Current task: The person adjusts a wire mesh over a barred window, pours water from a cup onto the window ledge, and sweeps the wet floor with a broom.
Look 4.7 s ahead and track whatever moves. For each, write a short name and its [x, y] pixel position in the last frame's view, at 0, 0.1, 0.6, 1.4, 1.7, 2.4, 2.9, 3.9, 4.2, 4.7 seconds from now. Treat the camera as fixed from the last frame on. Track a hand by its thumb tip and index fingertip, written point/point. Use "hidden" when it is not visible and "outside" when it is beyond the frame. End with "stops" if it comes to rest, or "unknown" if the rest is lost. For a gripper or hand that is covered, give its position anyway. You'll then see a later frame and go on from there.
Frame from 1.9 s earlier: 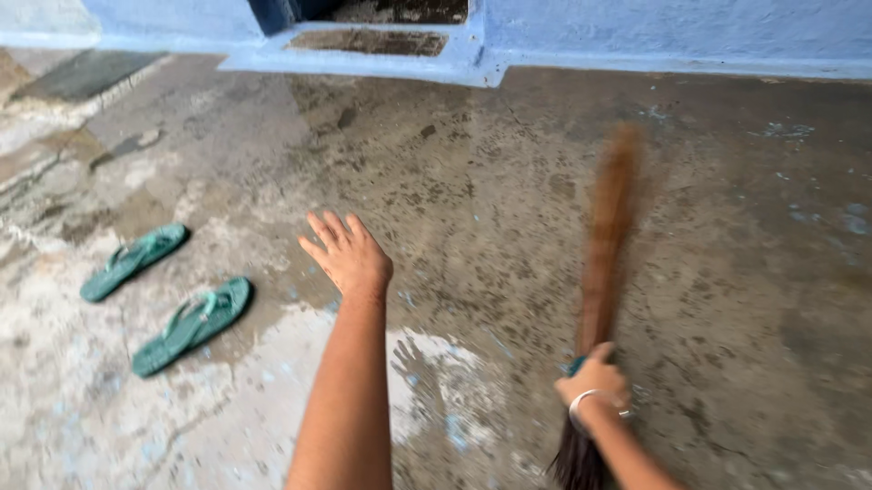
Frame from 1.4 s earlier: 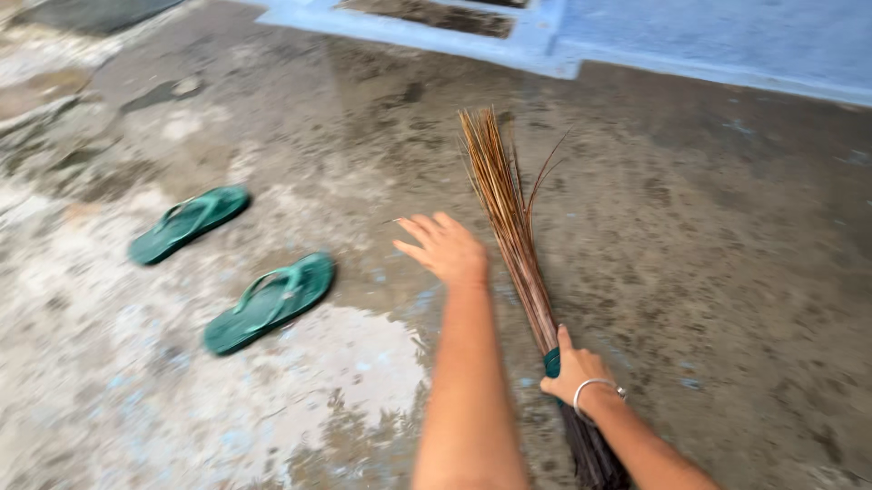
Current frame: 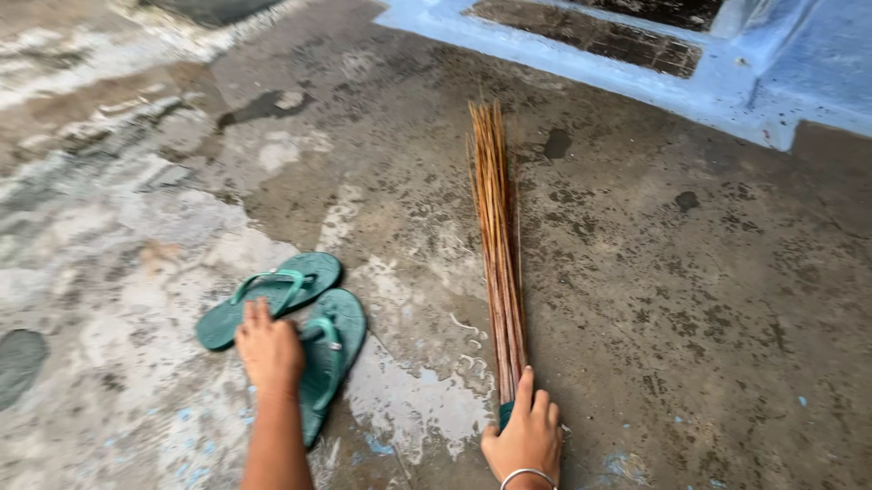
stick broom with green binding: [504, 313] [505, 305] [512, 322] [761, 353] outside [793, 307] [712, 358] [741, 321] [767, 372] outside
green flip-flop: [268, 297] [268, 297] [311, 325] outside outside outside outside outside stops
green flip-flop: [324, 361] [326, 353] [353, 354] outside outside stops
left hand: [288, 329]/[288, 333] [290, 322]/[292, 320] [307, 340]/[312, 344] outside outside [833, 356]/[822, 311] [833, 399]/[823, 351] [717, 385]/[699, 339] [701, 379]/[680, 331] [606, 343]/[602, 299]
right hand: [496, 428]/[534, 370] [495, 423]/[534, 363] [488, 404]/[523, 348] [677, 442]/[698, 372] [758, 415]/[833, 359] [700, 415]/[720, 375] outside [659, 435]/[676, 408] [651, 455]/[685, 433] [798, 407]/outside

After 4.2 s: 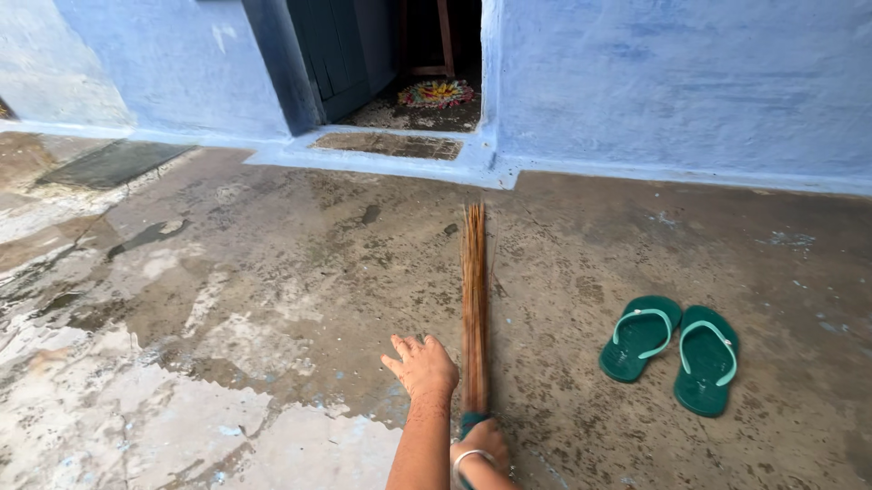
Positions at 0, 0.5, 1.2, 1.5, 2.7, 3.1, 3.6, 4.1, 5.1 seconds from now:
stick broom with green binding: [474, 347] [591, 325] [340, 362] [433, 252] [550, 250] [460, 266] [509, 243] [450, 273] [468, 272]
left hand: [436, 364]/[425, 339] [378, 360]/[377, 333] [390, 314]/[386, 292] [467, 264]/[459, 236] [381, 237]/[383, 214] [385, 227]/[392, 196] [352, 231]/[356, 198] [362, 251]/[367, 217] [342, 261]/[338, 232]
right hand: [457, 452]/[482, 428] [548, 382]/[596, 374] [427, 423]/[426, 371] [506, 366]/[508, 327] [543, 308]/[572, 283] [492, 340]/[502, 295] [550, 308]/[559, 267] [466, 353]/[491, 314] [456, 332]/[496, 306]

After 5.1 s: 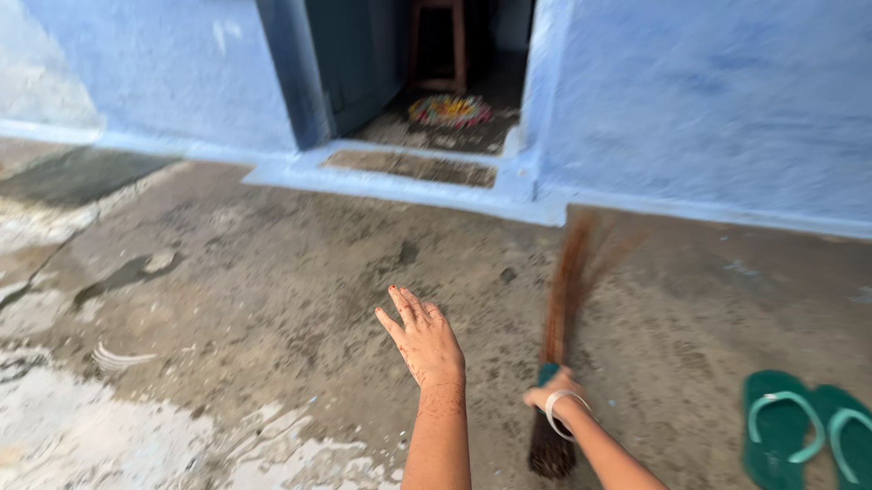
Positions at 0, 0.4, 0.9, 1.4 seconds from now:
stick broom with green binding: [556, 340] [403, 340] [473, 301] [288, 393]
left hand: [430, 340]/[419, 303] [382, 397]/[375, 363] [283, 395]/[275, 360] [257, 422]/[246, 385]
right hand: [532, 403]/[570, 369] [466, 404]/[460, 348] [484, 363]/[499, 338] [354, 427]/[350, 393]

